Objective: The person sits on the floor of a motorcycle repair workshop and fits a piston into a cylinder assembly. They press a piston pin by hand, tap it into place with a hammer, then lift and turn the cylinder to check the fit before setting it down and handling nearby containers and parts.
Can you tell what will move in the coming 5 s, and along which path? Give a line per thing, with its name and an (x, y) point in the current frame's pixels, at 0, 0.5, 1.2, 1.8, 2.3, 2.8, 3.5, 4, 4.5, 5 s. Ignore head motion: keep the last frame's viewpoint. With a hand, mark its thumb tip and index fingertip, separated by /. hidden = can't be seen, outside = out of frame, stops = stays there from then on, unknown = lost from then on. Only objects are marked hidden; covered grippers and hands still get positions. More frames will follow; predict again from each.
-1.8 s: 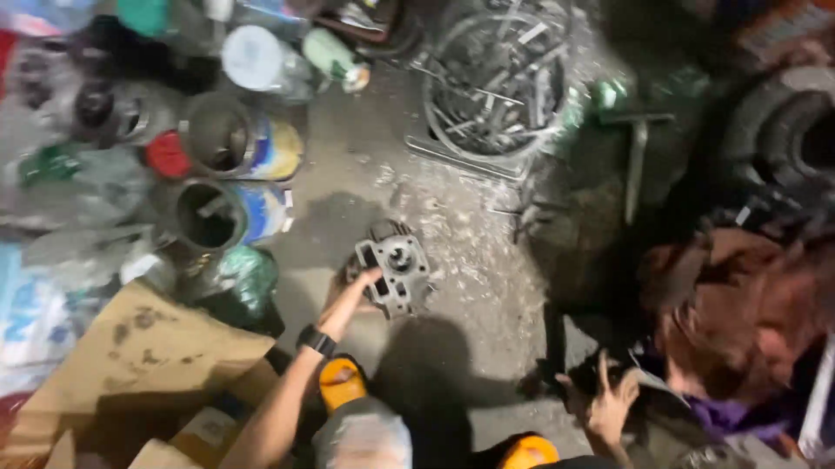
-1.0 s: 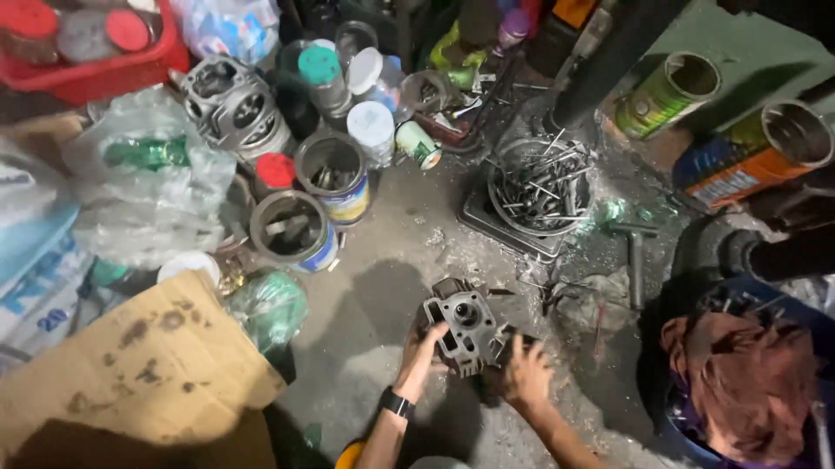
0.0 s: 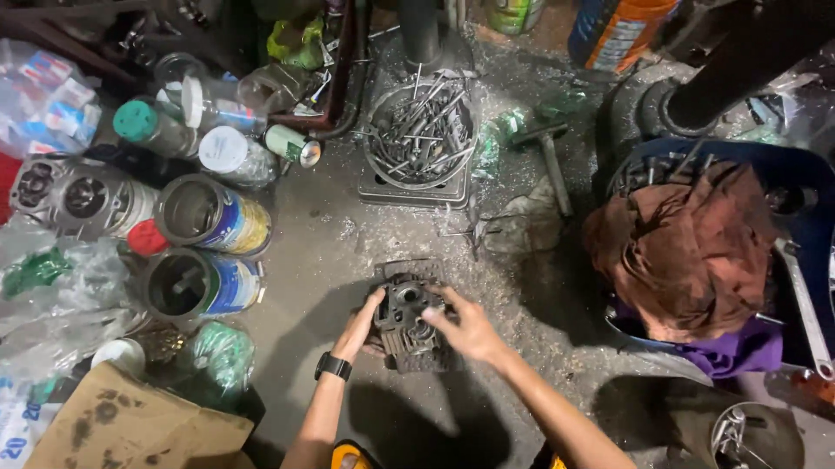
tapered steel punch: hidden hidden hidden hidden hidden hidden (235, 244) (282, 273) (331, 327) (331, 327)
left hand: (378, 292)/(386, 308) (373, 321)/(376, 333) (386, 352)/(388, 340) (159, 268)/(167, 263) (63, 235)/(58, 227) (259, 237)/(266, 238) (203, 241)/(203, 223) (244, 260)/(244, 252) (201, 255)/(201, 240) (260, 250)/(266, 250)
right hand: (429, 307)/(430, 289) (470, 226)/(472, 222) (473, 235)/(483, 232) (345, 254)/(359, 233) (338, 273)/(317, 241) (321, 268)/(306, 240) (348, 274)/(332, 258) (335, 258)/(317, 243) (344, 266)/(323, 253) (334, 280)/(316, 239)

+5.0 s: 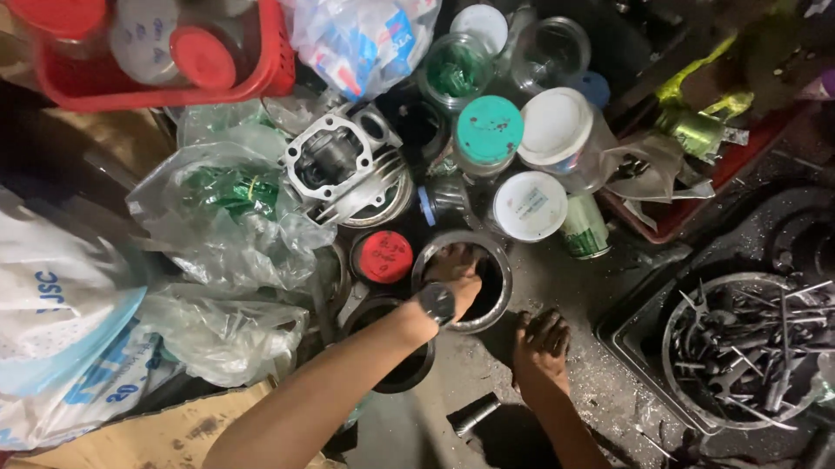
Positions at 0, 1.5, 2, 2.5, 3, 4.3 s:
yellow and blue open tin can: (462, 280) (462, 280) (462, 280) (462, 280) (460, 273) outside
left hand: (467, 283)/(468, 283) (470, 264)/(473, 263) (471, 271)/(464, 271) (455, 282)/(452, 279) (456, 253)/(461, 221) outside
right hand: (512, 367)/(527, 313) (529, 341)/(526, 306) (526, 351)/(530, 308) (526, 348)/(525, 310) (525, 338)/(526, 312) outside

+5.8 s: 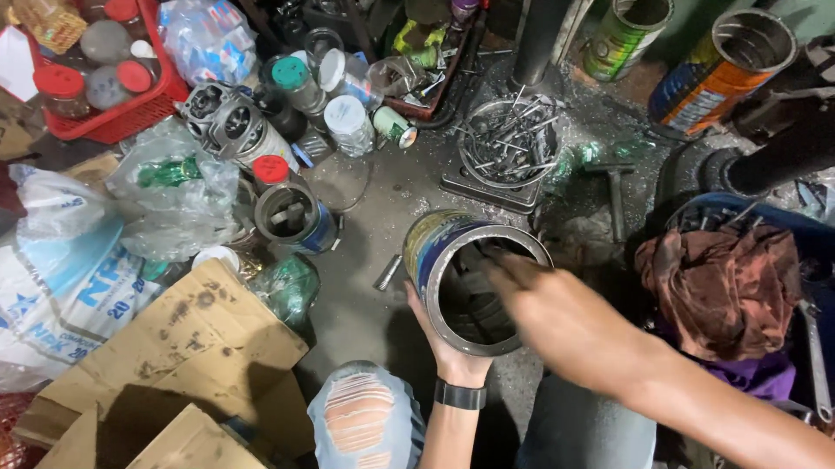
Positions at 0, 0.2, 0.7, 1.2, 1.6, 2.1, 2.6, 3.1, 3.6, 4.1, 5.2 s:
finned metal cylinder head: (472, 281) (472, 281) (472, 281) (472, 281) (472, 281) (472, 281) (472, 281) (472, 281) (468, 221) (466, 241) (482, 269)
yellow and blue open tin can: (474, 280) (489, 282) (487, 272) (489, 270) (516, 281) (535, 161) (378, 160) (319, 168) (326, 166) stops
short cylindrical steel pin: hidden hidden hidden (543, 249) hidden hidden hidden (560, 330) (501, 273) hidden (479, 262)
left hand: (409, 288)/(458, 259) (417, 292)/(466, 259) (424, 284)/(465, 262) (430, 281)/(469, 256) (450, 281)/(491, 277) (520, 175)/(484, 171) (361, 174)/(375, 185) (323, 178)/(332, 180) (481, 286)/(489, 249) (428, 253)/(428, 248) (481, 266)/(481, 259)
right hand: (526, 307)/(489, 259) (470, 287)/(471, 280) (471, 267)/(475, 266) (545, 268)/(549, 255) (577, 270)/(583, 250) (567, 190)/(564, 191) (569, 233)/(571, 222) (554, 333)/(552, 327) (492, 288)/(492, 275) (468, 291)/(507, 271) (492, 335)/(514, 303)

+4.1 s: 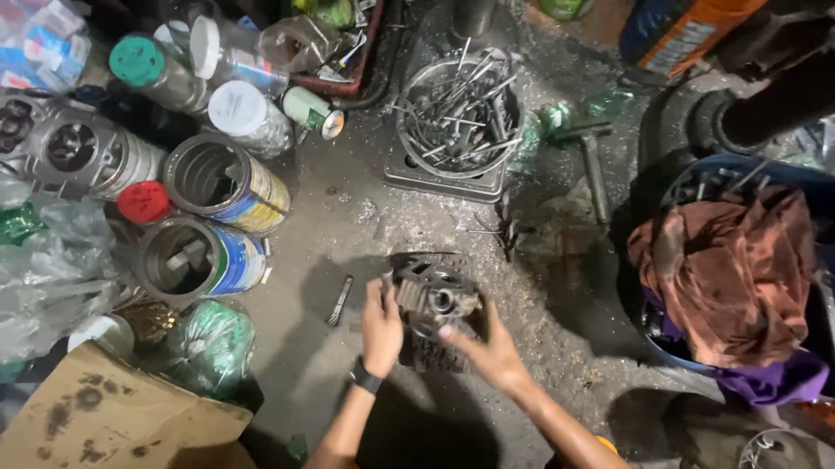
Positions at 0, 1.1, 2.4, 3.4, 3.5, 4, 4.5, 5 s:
finned metal cylinder head: (433, 302) (460, 333) (450, 324) (458, 330) (454, 330) (459, 318) stops
T-shaped steel hammer: (590, 155) (590, 155) (586, 164) (518, 311) (532, 310) (509, 270) (478, 287) (509, 275)
left hand: (387, 288)/(386, 279) (455, 298)/(454, 287) (453, 300)/(454, 284) (458, 308)/(456, 295) (457, 306)/(457, 297) (453, 294)/(444, 282) (452, 302)/(449, 292) (451, 299)/(449, 287)
right hand: (443, 335)/(486, 290) (476, 370)/(497, 319) (587, 193)/(604, 196) (534, 373)/(549, 326) (536, 357)/(548, 329) (479, 300)/(492, 292) (501, 333)/(502, 285) (521, 327)/(523, 282)

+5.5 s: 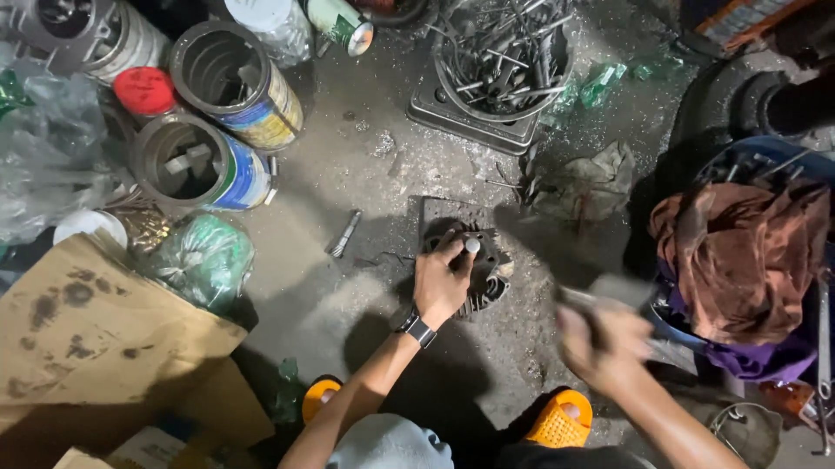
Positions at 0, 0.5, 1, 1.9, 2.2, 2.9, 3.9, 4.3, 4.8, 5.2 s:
finned metal cylinder head: (472, 270) (473, 280) (475, 279) (485, 286) (484, 283) (469, 272) (462, 274) (476, 268) (475, 279) (468, 273)
short cylindrical steel pin: (470, 246) (461, 263) (462, 263) (469, 268) (479, 257) (466, 243) (468, 237) (475, 238) (476, 245) (475, 247)
T-shaped steel hammer: (571, 276) (496, 257) (492, 253) (506, 259) (705, 275) (522, 266) (532, 229) (545, 227) (575, 252) (581, 254)
right hand: (572, 314)/(580, 303) (538, 301)/(536, 258) (545, 312)/(532, 268) (540, 309)/(539, 261) (622, 342)/(639, 293) (497, 287)/(501, 290) (540, 288)/(545, 238) (550, 280)/(562, 231) (560, 297)/(574, 258) (557, 297)/(568, 262)

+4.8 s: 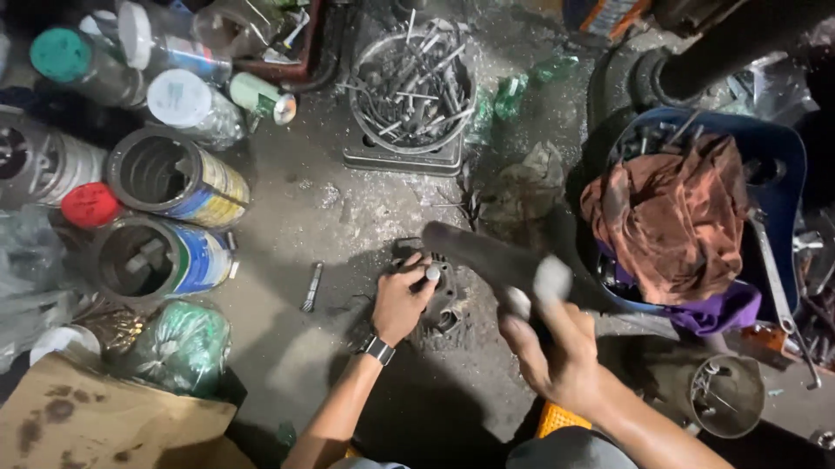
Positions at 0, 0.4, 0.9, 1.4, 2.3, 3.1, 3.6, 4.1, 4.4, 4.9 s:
short cylindrical steel pin: (431, 274) (430, 275) (432, 275) (425, 289) (439, 282) (444, 288) (447, 280) (446, 285) (446, 283) (443, 276)
T-shaped steel hammer: (506, 271) (512, 272) (521, 255) (456, 293) (502, 293) (573, 319) (551, 320) (513, 255) (500, 264) (492, 244)
left hand: (434, 277)/(432, 264) (433, 277)/(432, 269) (435, 283)/(434, 263) (436, 293)/(436, 277) (441, 292)/(440, 278) (447, 293)/(446, 280) (448, 288)/(447, 275) (448, 290)/(448, 273) (448, 287)/(449, 272) (443, 283)/(450, 270)
right hand: (503, 316)/(506, 278) (500, 317)/(500, 283) (513, 305)/(524, 264) (479, 329)/(477, 289) (505, 322)/(504, 290) (516, 334)/(513, 308) (502, 333)/(504, 301) (488, 282)/(510, 264) (470, 281)/(487, 279) (480, 267)/(499, 268)

